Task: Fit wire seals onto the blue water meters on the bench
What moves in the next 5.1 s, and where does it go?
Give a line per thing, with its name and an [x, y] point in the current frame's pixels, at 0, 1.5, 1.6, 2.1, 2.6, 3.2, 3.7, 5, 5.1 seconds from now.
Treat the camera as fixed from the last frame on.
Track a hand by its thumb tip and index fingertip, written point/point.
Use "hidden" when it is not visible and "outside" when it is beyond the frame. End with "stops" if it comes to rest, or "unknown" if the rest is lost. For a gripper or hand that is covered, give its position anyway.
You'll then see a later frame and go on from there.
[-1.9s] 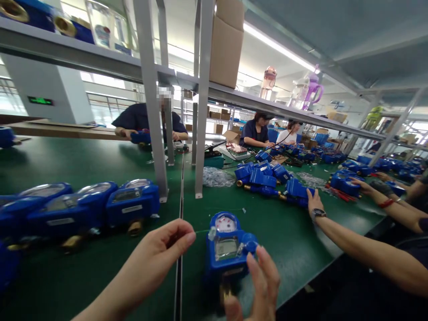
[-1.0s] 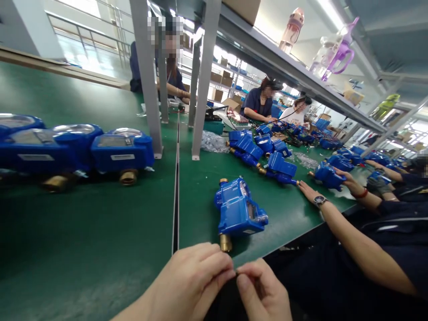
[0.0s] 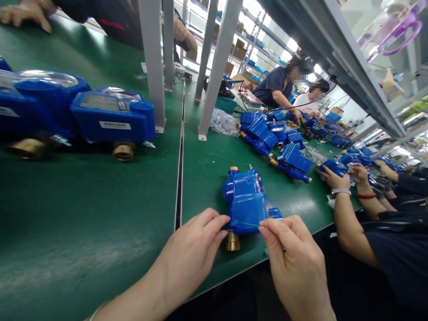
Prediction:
clear seal with green wire: [265, 250] [283, 276] [286, 272] [285, 271] [267, 275] [265, 276] [261, 274] [256, 272] [256, 273]
left hand: [225, 231]/[232, 222] [251, 290]/[240, 301] [262, 272]/[244, 287] [255, 261]/[255, 262] [250, 271]/[252, 270] [251, 268]/[257, 268] [259, 262]/[263, 253] [258, 265]/[257, 274] [258, 266]/[259, 274]
right hand: [266, 231]/[261, 227] [285, 260]/[281, 250] [292, 269]/[286, 259] [289, 283]/[287, 257] [268, 288]/[277, 273] [262, 293]/[278, 272] [256, 289]/[276, 264] [256, 286]/[251, 273] [254, 286]/[247, 277]

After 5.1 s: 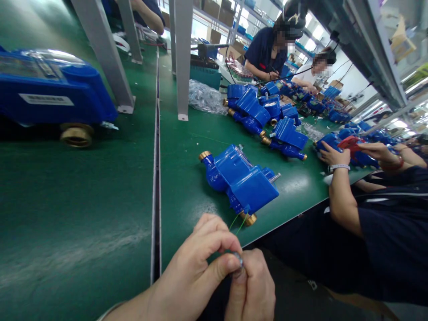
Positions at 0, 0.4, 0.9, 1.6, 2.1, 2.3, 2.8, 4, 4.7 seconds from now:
clear seal with green wire: [239, 261] [239, 259] [240, 250] [243, 235] [248, 235] [246, 230] [250, 231] [245, 226] [247, 219]
left hand: [239, 256]/[241, 263] [237, 252]/[238, 258] [236, 245]/[234, 238] [243, 238]/[231, 259] [251, 236]/[236, 263] [248, 229]/[237, 256] [255, 226]/[243, 257] [249, 211]/[243, 236] [251, 205]/[245, 229]
right hand: [237, 274]/[230, 264] [238, 274]/[238, 257] [246, 254]/[241, 277] [246, 243]/[242, 268] [247, 253]/[239, 255] [245, 242]/[230, 249] [250, 241]/[240, 255] [244, 234]/[241, 228] [252, 217]/[244, 231]

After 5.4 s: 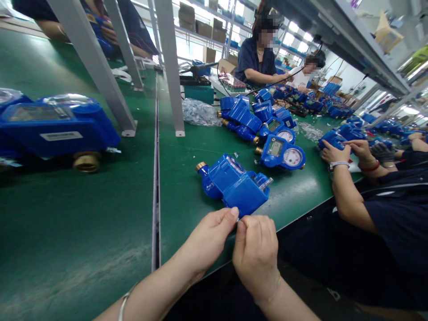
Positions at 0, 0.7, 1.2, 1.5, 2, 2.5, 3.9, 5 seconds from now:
blue water meter: [234, 185] [235, 189] [174, 198] [175, 196] [179, 193] [179, 193] [179, 193] [179, 199]
clear seal with green wire: [235, 155] [235, 155] [235, 155] [237, 171] [240, 199] [243, 230] [276, 229] [210, 241]
left hand: [242, 208]/[237, 230] [227, 225]/[216, 199] [114, 203]/[136, 189] [112, 182]/[145, 177] [67, 273]/[69, 240] [237, 256]/[235, 228] [237, 266]/[243, 250] [162, 250]/[175, 262]
right hand: [242, 227]/[240, 225] [264, 202]/[270, 185] [226, 179]/[221, 167] [210, 154]/[212, 149] [244, 185]/[244, 188] [251, 241]/[246, 238] [263, 254]/[257, 253] [153, 249]/[163, 247]

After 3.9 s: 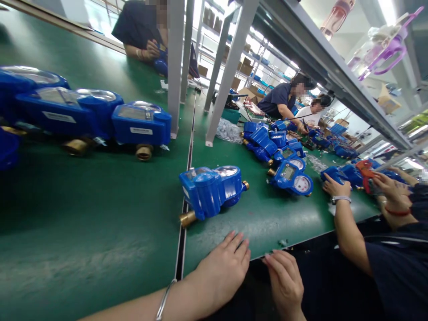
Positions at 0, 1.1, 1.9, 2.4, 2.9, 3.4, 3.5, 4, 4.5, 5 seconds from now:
clear seal with green wire: [283, 243] [245, 220] [240, 217] [206, 210] [227, 232] [233, 252] [231, 252] [231, 249] [228, 253] [225, 252]
left hand: [246, 266]/[252, 253] [201, 228]/[206, 242] [198, 228]/[204, 240] [197, 227]/[206, 231] [178, 287]/[186, 283] [203, 272]/[207, 282] [201, 261]/[203, 273] [205, 258]/[207, 269] [205, 261]/[205, 272] [205, 257]/[208, 265]
right hand: [270, 263]/[266, 258] [224, 211]/[224, 214] [214, 206]/[217, 208] [206, 209]/[207, 210] [227, 241]/[218, 225] [236, 259]/[235, 240] [235, 264]/[235, 239] [241, 253]/[234, 236] [232, 266]/[232, 242] [226, 264]/[234, 234]

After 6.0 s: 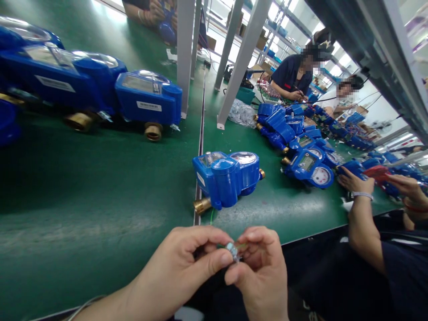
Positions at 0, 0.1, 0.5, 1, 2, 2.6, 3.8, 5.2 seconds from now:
clear seal with green wire: [232, 251] [233, 251] [231, 246] [233, 248] [226, 241] [218, 241] [212, 227] [217, 212]
left hand: [232, 256]/[233, 257] [232, 256]/[232, 259] [227, 248]/[231, 245] [228, 249]/[234, 252] [223, 242]/[228, 241] [212, 240]/[206, 238] [213, 219]/[204, 244] [219, 202]/[212, 223]
right hand: [232, 278]/[252, 241] [222, 277]/[238, 249] [233, 262]/[225, 253] [237, 259]/[228, 269] [233, 247]/[222, 265] [224, 251]/[220, 264] [217, 228]/[209, 248] [220, 209]/[219, 225]

